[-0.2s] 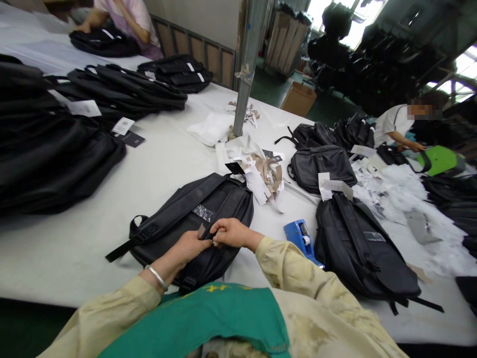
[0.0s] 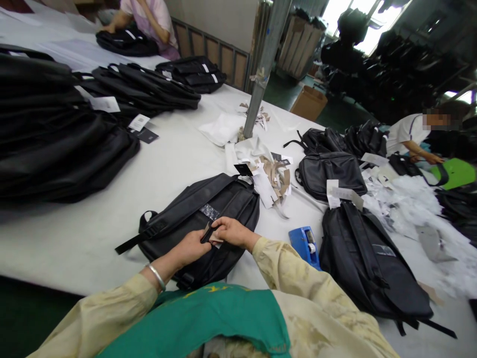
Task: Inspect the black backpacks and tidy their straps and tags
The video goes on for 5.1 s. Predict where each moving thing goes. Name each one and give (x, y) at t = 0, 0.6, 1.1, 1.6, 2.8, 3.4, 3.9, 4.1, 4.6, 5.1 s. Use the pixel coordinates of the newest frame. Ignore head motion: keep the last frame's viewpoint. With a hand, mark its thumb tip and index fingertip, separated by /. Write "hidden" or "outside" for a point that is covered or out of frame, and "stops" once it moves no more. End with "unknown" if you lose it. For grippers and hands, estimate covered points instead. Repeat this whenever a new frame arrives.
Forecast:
black backpack: (203, 227) (203, 227) (202, 225) (203, 226) (204, 224) (208, 217) (210, 217) (211, 222) (208, 222) (205, 222)
white and brown paper strip: (214, 239) (210, 237) (214, 236) (213, 236) (221, 242) (224, 241) (230, 245) (236, 254) (232, 249) (228, 245)
left hand: (215, 243)/(216, 241) (211, 238)/(206, 245) (213, 235)/(211, 244) (213, 233)/(209, 243) (216, 239)/(214, 244) (210, 230)/(206, 235) (215, 232)/(210, 236) (217, 236)/(216, 240) unknown
right hand: (212, 236)/(210, 227) (207, 237)/(198, 225) (208, 230)/(207, 230) (207, 232)/(209, 233) (219, 253)/(216, 243) (328, 256)/(324, 257) (298, 257)/(305, 255) (300, 244)/(298, 247) (298, 257)/(296, 257) (269, 258)/(269, 261)

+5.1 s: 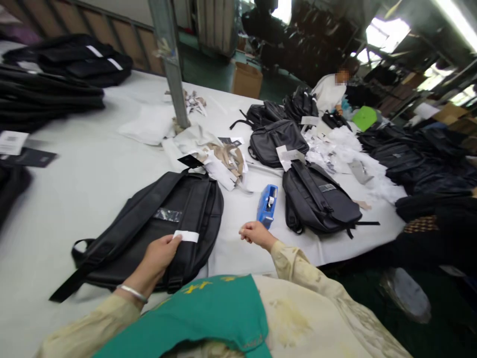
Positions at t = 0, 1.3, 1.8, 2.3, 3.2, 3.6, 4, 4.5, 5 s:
black backpack: (160, 229) (160, 231) (161, 231) (165, 233) (181, 227) (167, 229) (151, 236) (165, 227) (167, 228)
left hand: (180, 238)/(182, 241) (180, 238)/(184, 242) (181, 233)/(184, 241) (139, 251)/(143, 259) (145, 267)/(137, 260) (142, 239)/(140, 235) (128, 207)/(140, 219) (143, 191)/(153, 198) (140, 192)/(153, 202)
right hand: (241, 233)/(241, 235) (199, 248)/(206, 248) (188, 237)/(197, 240) (211, 241)/(214, 246) (227, 227)/(225, 225) (161, 228)/(162, 233) (135, 196)/(140, 201) (122, 237)/(129, 243) (126, 228)/(132, 233)

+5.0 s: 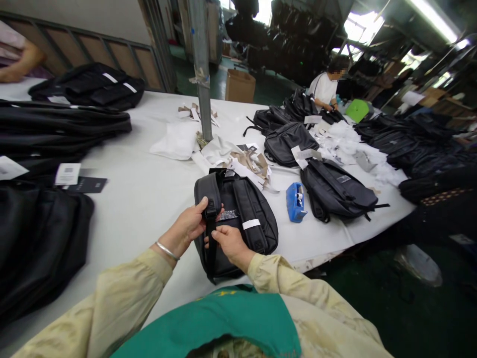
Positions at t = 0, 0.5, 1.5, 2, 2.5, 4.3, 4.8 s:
white and brown paper strip: hidden hidden hidden hidden hidden (264, 170) (258, 199)
left hand: (208, 199)/(218, 205) (206, 183)/(216, 189) (211, 174)/(213, 174) unknown

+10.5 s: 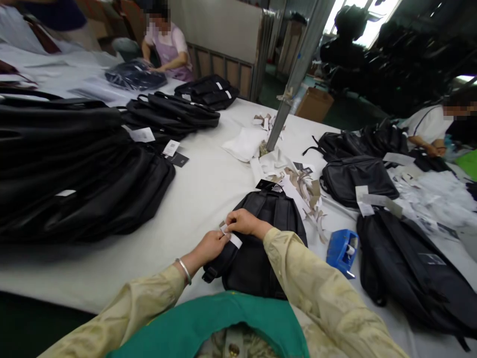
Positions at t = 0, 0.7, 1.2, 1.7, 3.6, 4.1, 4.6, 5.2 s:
white and brown paper strip: (232, 237) (234, 234) (228, 229) (247, 237) hidden hidden (288, 261) (257, 277)
left hand: (229, 235)/(224, 247) (232, 236)/(229, 245) (229, 234)/(227, 244) (232, 233)/(231, 238) unknown
right hand: (227, 231)/(228, 228) (227, 235)/(229, 238) (226, 238)/(225, 235) (229, 238)/(228, 233) (353, 254)/(345, 254) (351, 265)/(349, 267) (345, 280)/(341, 281) (243, 243)/(243, 248)

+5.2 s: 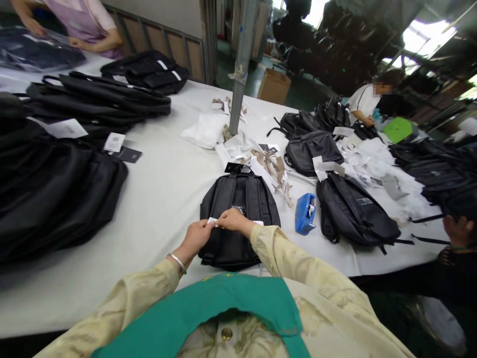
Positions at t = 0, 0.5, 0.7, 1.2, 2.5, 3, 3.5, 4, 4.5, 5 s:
black backpack: (238, 219) (236, 218) (237, 217) (237, 217) (240, 218) (230, 212) (230, 213) (230, 210) (232, 213) (233, 221)
white and brown paper strip: (212, 222) (208, 219) (208, 217) (215, 213) stops
left hand: (214, 221)/(213, 231) (213, 220)/(213, 231) (214, 220)/(213, 231) (211, 217)/(210, 226) (212, 248)/(208, 246) (196, 240)/(196, 240) (206, 252)/(202, 247) (207, 235)/(201, 235) (206, 234)/(201, 234) (196, 227)/(196, 235)
right hand: (217, 224)/(218, 228) (213, 223)/(219, 227) (211, 224)/(220, 228) (224, 217)/(224, 228) (278, 233)/(280, 231) (257, 242)/(256, 243) (251, 247)/(246, 239) (256, 248)/(250, 239) (216, 233)/(204, 228) (215, 236)/(215, 232)

